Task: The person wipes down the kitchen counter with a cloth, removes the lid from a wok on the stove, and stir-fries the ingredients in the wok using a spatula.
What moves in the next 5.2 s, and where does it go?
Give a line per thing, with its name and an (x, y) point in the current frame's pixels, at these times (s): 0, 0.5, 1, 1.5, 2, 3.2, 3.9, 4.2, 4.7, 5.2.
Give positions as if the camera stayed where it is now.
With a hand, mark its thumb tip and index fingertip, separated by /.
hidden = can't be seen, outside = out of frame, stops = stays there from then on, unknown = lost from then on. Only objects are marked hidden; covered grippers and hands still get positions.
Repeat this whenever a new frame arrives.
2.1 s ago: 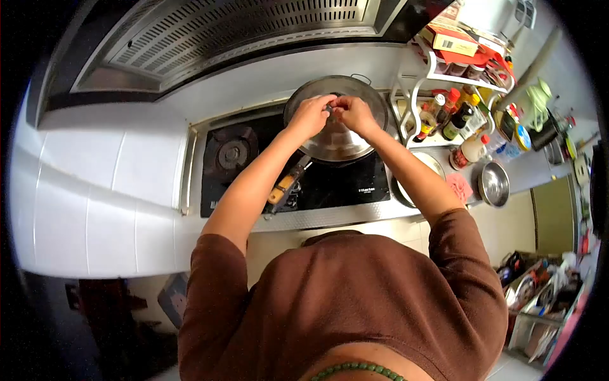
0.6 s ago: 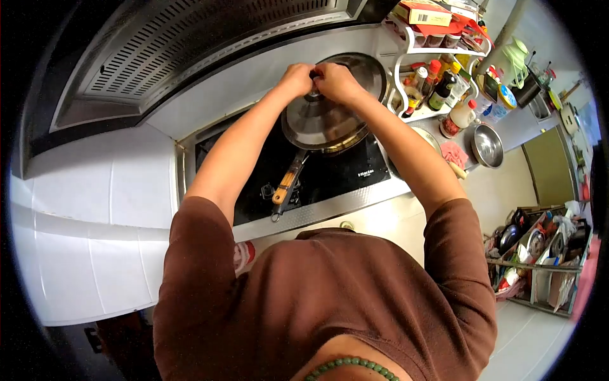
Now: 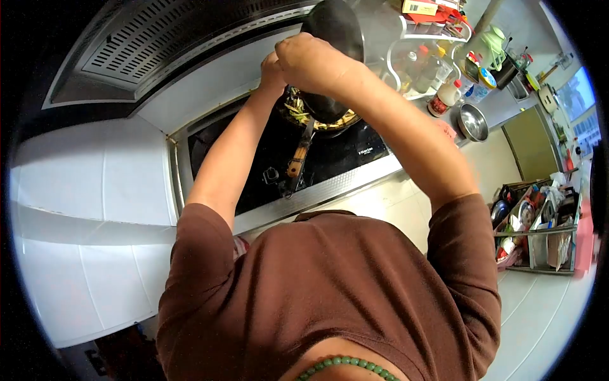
round steel wok lid: (331, 55) (276, 68) (247, 114) (214, 144) (220, 151) (215, 138) stops
metal spatula with wooden handle: (307, 135) (307, 135) (307, 135) (307, 135) (307, 135) (307, 135) (338, 116) (380, 89) (356, 76) (364, 65)
left hand: (299, 60)/(298, 54) (271, 87)/(268, 79) (234, 125)/(236, 120) (210, 160)/(211, 153) (210, 161)/(213, 153) (274, 161)/(282, 155) (349, 140)/(356, 140) (401, 99)/(411, 103) (375, 69)/(388, 74) (385, 60)/(401, 62)
right hand: (288, 67)/(291, 62) (295, 79)/(292, 55) (309, 112)/(308, 99) (257, 146)/(255, 136) (251, 160)/(247, 151) (294, 159)/(288, 151) (349, 130)/(346, 134) (399, 97)/(396, 102) (377, 76)/(375, 78) (390, 67)/(383, 64)

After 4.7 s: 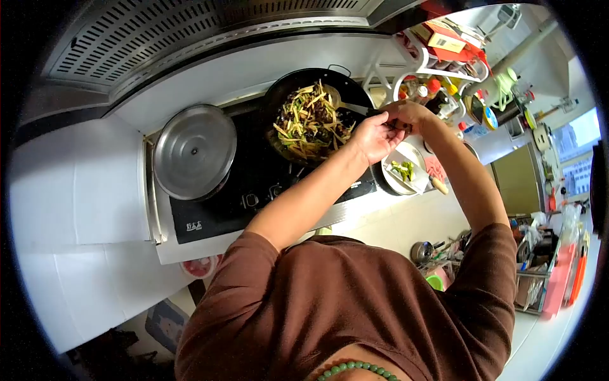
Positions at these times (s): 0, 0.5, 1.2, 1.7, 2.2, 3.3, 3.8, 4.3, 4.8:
metal spatula with wooden handle: (360, 110) (372, 101) (338, 116) (330, 109) (339, 146) (335, 146) (359, 141) (386, 120) (350, 109)
left hand: (386, 111)/(398, 118) (399, 104)/(417, 110) (370, 113)/(396, 117) (352, 98)/(369, 101) (379, 153)/(397, 164) (370, 155)/(381, 159) (390, 149)/(400, 152) (415, 126)/(432, 135) (374, 111)/(392, 113)
right hand: (384, 117)/(381, 117) (403, 112)/(395, 105) (383, 128)/(361, 113) (354, 108)/(339, 97) (385, 158)/(366, 150) (374, 165)/(359, 150) (392, 159)/(378, 147) (416, 136)/(410, 134) (378, 121)/(375, 120)

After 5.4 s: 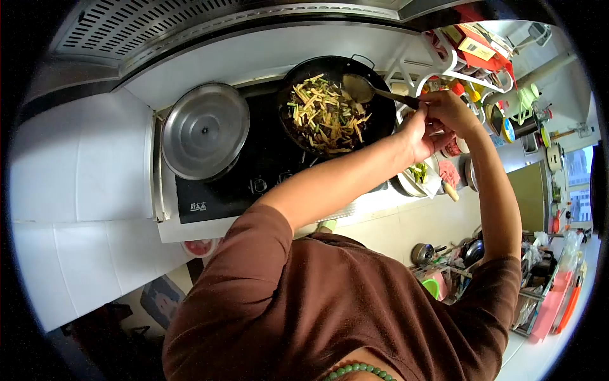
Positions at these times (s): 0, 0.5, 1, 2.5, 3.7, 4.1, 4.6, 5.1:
metal spatula with wooden handle: (388, 95) (358, 82) (377, 97) (373, 159) (357, 142) (362, 155) (351, 134) (345, 161)
left hand: (423, 103)/(442, 113) (381, 72)/(404, 76) (410, 94)/(434, 98) (430, 172)/(456, 186) (377, 181)/(386, 185) (384, 191)/(391, 198) (366, 162)/(375, 167) (364, 196)/(370, 206)
right hand: (425, 109)/(418, 102) (391, 83)/(378, 74) (419, 107)/(402, 94) (438, 186)/(423, 167) (380, 189)/(375, 168) (387, 196)/(384, 177) (370, 168)/(366, 152) (364, 201)/(366, 184)

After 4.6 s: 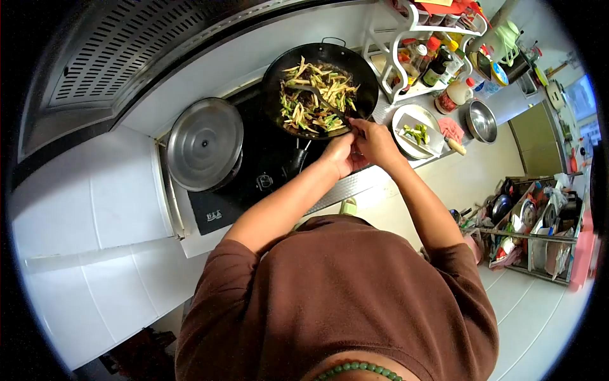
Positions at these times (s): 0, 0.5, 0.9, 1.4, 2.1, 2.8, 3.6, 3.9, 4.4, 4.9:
metal spatula with wooden handle: (333, 109) (333, 135) (348, 121) (348, 119) (345, 115) (345, 116) (325, 126) (333, 124) (331, 123) (328, 125)
left hand: (356, 132)/(366, 135) (360, 163)/(369, 173) (365, 143)/(373, 152) (372, 143)/(379, 155) (365, 145)/(373, 157) (365, 150)/(375, 163) (343, 165)/(349, 170) (349, 173)/(353, 177) (346, 173)/(351, 174) (342, 172)/(352, 173)
right hand: (359, 136)/(352, 122) (361, 168)/(360, 151) (366, 149)/(364, 132) (377, 151)/(372, 135) (370, 151)/(368, 134) (367, 150)/(368, 136) (350, 152)/(344, 144) (358, 160)/(350, 147) (358, 159)/(348, 147) (361, 156)/(348, 155)

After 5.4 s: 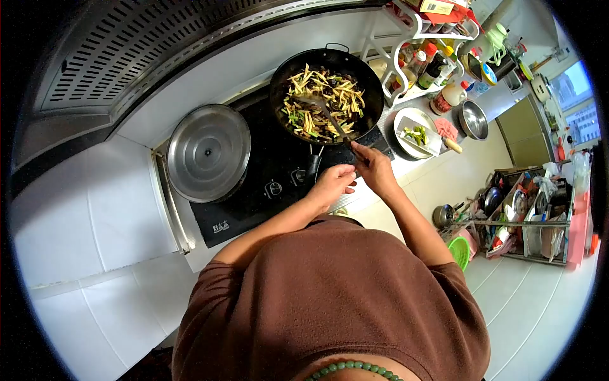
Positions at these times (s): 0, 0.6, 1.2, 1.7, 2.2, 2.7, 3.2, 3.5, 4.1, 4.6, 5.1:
metal spatula with wooden handle: (335, 126) (354, 131) (349, 134) (345, 135) (386, 113) (335, 93) (334, 118) (340, 125) (376, 130) (373, 127) (382, 112)
left hand: (354, 173)/(356, 168) (357, 176)/(359, 170) (369, 166)/(376, 168) (364, 163)/(371, 165) (395, 141)/(401, 148) (353, 103)/(364, 108) (361, 137)/(377, 135) (375, 150)/(387, 148) (413, 152)/(423, 156) (401, 134)/(413, 150) (416, 119)/(425, 129)
right hand: (361, 163)/(356, 143) (379, 170)/(377, 149) (375, 173)/(372, 153) (369, 172)/(366, 150) (392, 143)/(395, 130) (354, 115)/(349, 98) (374, 143)/(360, 129) (383, 154)/(370, 139) (417, 156)/(409, 140) (407, 133)/(402, 129) (422, 124)/(417, 121)

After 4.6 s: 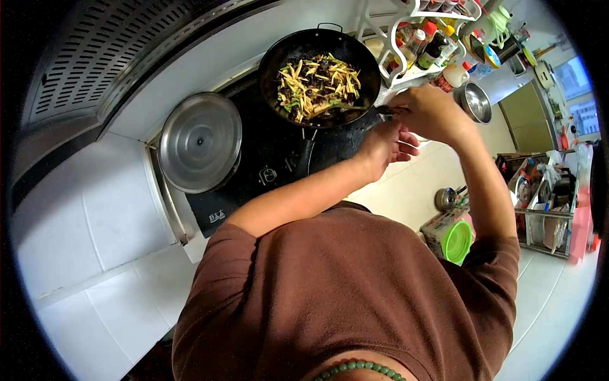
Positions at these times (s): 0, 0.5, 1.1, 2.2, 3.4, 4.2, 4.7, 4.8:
metal spatula with wooden handle: (366, 109) (377, 92) (373, 87) (338, 103) (350, 103) (354, 101) (346, 100) (347, 105)
left hand: (398, 116)/(412, 133) (414, 100)/(424, 110) (412, 114)/(423, 125) (369, 128)/(377, 134) (369, 137)/(375, 143) (378, 131)/(387, 139) (373, 130)/(381, 137) (370, 131)/(378, 139)
right hand: (404, 115)/(399, 110) (420, 106)/(416, 102) (419, 118)/(411, 103) (374, 136)/(363, 118) (383, 132)/(375, 122) (383, 133)/(380, 118) (378, 133)/(375, 117) (375, 134)/(372, 119)

